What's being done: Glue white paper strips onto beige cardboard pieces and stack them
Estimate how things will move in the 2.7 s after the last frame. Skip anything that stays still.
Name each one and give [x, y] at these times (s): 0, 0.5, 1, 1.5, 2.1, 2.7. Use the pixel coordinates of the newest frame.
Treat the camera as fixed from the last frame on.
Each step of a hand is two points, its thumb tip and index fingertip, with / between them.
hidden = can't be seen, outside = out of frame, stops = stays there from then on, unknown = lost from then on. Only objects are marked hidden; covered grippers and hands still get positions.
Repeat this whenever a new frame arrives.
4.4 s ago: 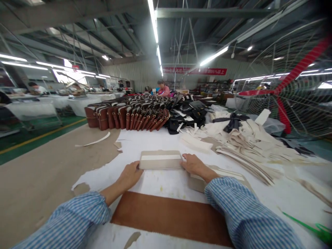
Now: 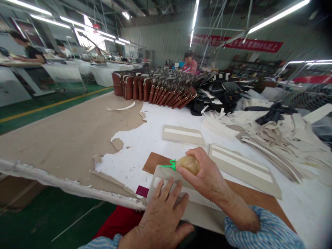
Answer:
glue bottle with green nozzle: [187, 165] [180, 163] [178, 160] [190, 162] [216, 169] [249, 178]
left hand: [189, 228]/[189, 196] [190, 229]/[189, 197] [193, 229]/[188, 197] [188, 226]/[189, 196] [186, 224]/[188, 196] [185, 219]/[187, 195]
right hand: [181, 165]/[185, 157] [175, 163]/[179, 158] [175, 161]/[175, 156] [185, 163]/[186, 158] [206, 169]/[208, 162] [235, 177]/[238, 172]

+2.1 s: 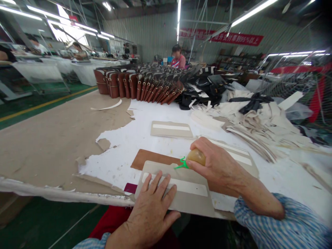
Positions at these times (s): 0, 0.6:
glue bottle with green nozzle: [196, 158] [225, 164]
right hand: [190, 160]/[192, 154] [216, 164]/[218, 159]

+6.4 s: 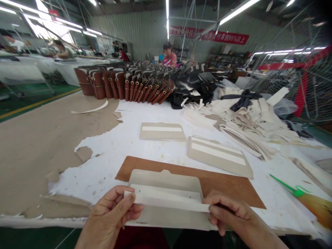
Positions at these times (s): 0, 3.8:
white paper strip: [169, 203] [164, 175]
left hand: [139, 194]/[132, 195] [132, 185]/[138, 172]
right hand: [205, 205]/[202, 213] [219, 177]/[211, 175]

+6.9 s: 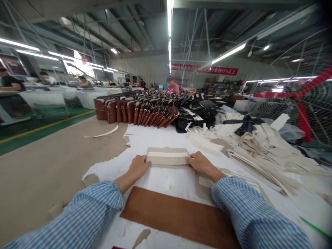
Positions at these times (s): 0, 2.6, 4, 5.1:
beige cardboard piece with tab: [168, 156] [178, 245] outside outside
glue bottle with green nozzle: [322, 232] outside [162, 199] [203, 201]
left hand: [152, 160]/[148, 157] outside outside/[178, 244] outside/[178, 244]
right hand: [185, 159]/[187, 156] outside [157, 204]/[157, 196] [196, 206]/[197, 197]

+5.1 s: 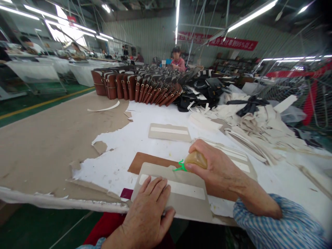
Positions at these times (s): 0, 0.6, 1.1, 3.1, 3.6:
glue bottle with green nozzle: [196, 161] [232, 171] [227, 170] [316, 206] hidden
left hand: [174, 209]/[172, 189] [168, 206]/[172, 189] [167, 206]/[172, 188] unknown
right hand: [190, 164]/[191, 157] [221, 171]/[225, 166] [217, 171]/[221, 166] [330, 195]/outside [250, 150]/[253, 147]

